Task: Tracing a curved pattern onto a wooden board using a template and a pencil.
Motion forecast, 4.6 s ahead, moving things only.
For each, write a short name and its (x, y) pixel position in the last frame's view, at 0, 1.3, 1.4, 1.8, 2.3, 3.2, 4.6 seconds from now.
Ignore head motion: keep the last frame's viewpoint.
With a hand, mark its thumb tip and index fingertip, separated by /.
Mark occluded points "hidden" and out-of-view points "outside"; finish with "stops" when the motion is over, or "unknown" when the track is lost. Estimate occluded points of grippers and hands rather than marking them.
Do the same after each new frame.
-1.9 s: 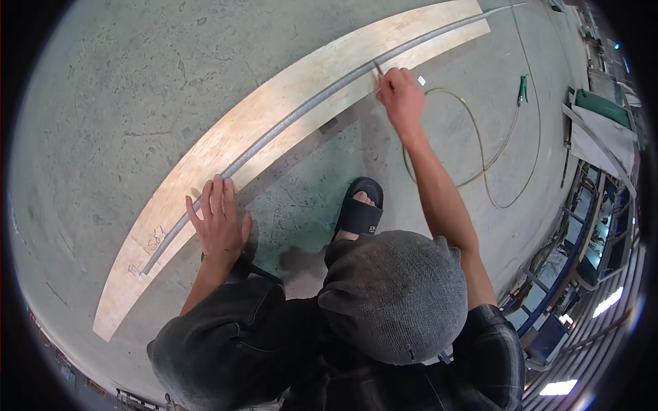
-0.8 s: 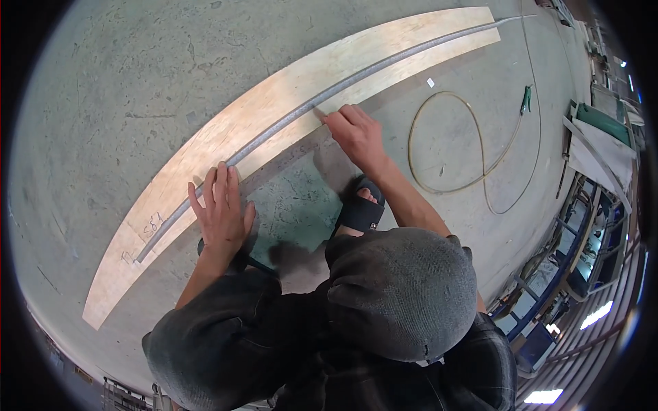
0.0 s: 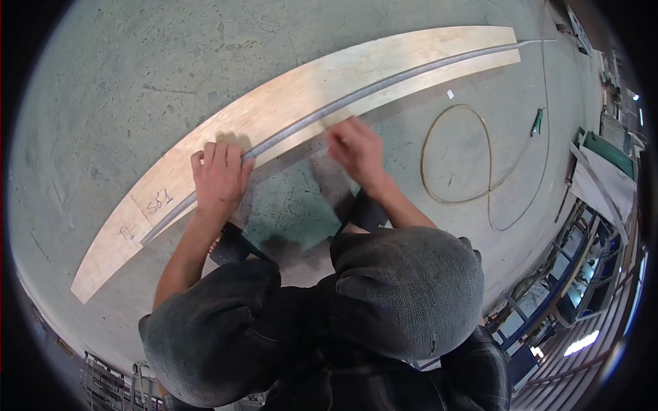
small slim pencil-like hand tool: (325, 126) (319, 113) (298, 129) (268, 147) (295, 127) (277, 137) (385, 84)
long gray flexible template strip: (313, 117) (264, 135) (266, 135) (270, 134) (279, 125) (285, 125) (296, 118)
left hand: (248, 161)/(239, 148) (245, 210)/(227, 174) (247, 210)/(229, 174) (252, 209)/(237, 173) (254, 205)/(242, 169) (258, 204)/(247, 168) (255, 204)/(250, 168)
right hand: (331, 139)/(331, 135) (316, 130)/(316, 129) (305, 141)/(304, 140) (288, 151)/(287, 150) (302, 138)/(305, 137) (280, 155)/(283, 154) (386, 95)/(390, 99)

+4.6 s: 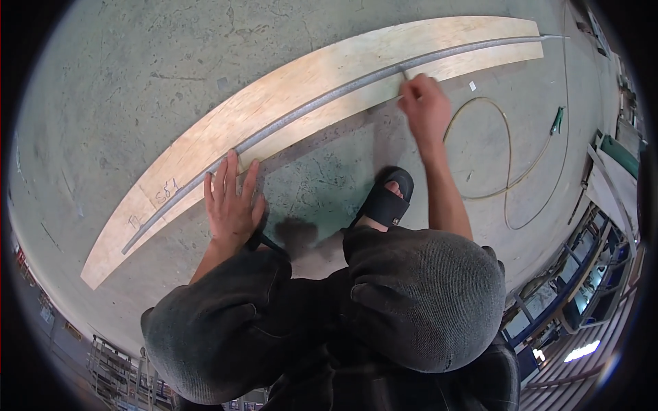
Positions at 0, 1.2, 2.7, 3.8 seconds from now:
small slim pencil-like hand tool: (404, 75) (343, 107) (397, 83) (430, 69)
long gray flexible template strip: (306, 108) (300, 113) (315, 107) (340, 94)
left hand: (260, 198)/(254, 161) (309, 141)/(315, 107) (315, 141)/(321, 103) (318, 136)/(328, 99)
right hand: (405, 87)/(409, 91) (349, 115)/(356, 115) (397, 95)/(402, 100) (422, 84)/(428, 90)

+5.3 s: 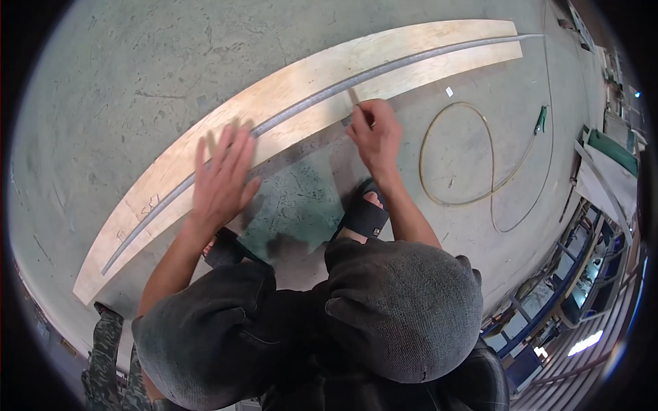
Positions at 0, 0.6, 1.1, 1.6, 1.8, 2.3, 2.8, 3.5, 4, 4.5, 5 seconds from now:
small slim pencil-like hand tool: (355, 98) (322, 110) (356, 89) (343, 100) (385, 74) (357, 91) (398, 71) (420, 70) (386, 91) (396, 76) (359, 89)
left hand: (253, 180)/(248, 137) (274, 178)/(266, 133) unknown
right hand: (354, 109)/(359, 109) (327, 118)/(334, 124) (357, 103)/(361, 107) (359, 102)/(362, 109) (387, 89)/(388, 91) (372, 98)/(376, 102) (398, 83)/(405, 89) (418, 77)/(428, 86) (385, 98)/(391, 101) (389, 91)/(391, 91) (368, 95)/(371, 97)

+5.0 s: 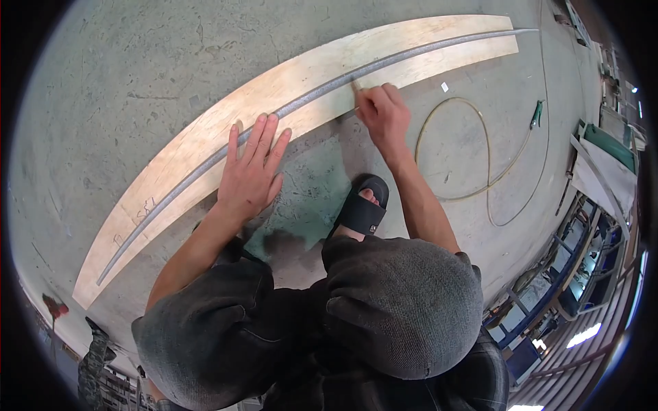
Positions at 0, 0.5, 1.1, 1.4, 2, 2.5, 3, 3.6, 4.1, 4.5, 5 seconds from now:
small slim pencil-like hand tool: (357, 86) (391, 67) (387, 68) (396, 66) (397, 66) (384, 75) (327, 95) (340, 90) (350, 88) (381, 74) (362, 83)
right hand: (366, 92)/(369, 95) (390, 78)/(392, 80) (390, 79)/(393, 79) (393, 80)/(395, 80) (396, 78)/(400, 79) (387, 89)/(390, 90) (343, 102)/(346, 106) (353, 95)/(357, 99) (357, 98)/(359, 103) (377, 90)/(379, 92) (364, 95)/(367, 97)

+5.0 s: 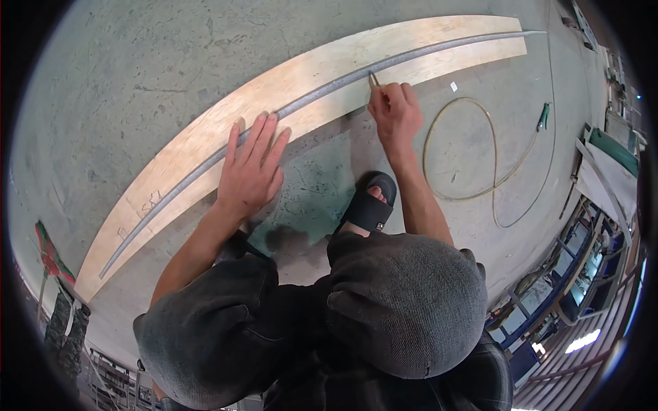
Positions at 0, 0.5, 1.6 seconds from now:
small slim pencil-like hand tool: (375, 81) (341, 93) (368, 88)
long gray flexible template strip: (289, 109) (273, 119) (273, 111)
left hand: (278, 172)/(288, 132) (271, 178)/(277, 142) (252, 192)/(248, 151)
right hand: (377, 93)/(380, 95) (335, 112)/(337, 115) (369, 100)/(373, 101)

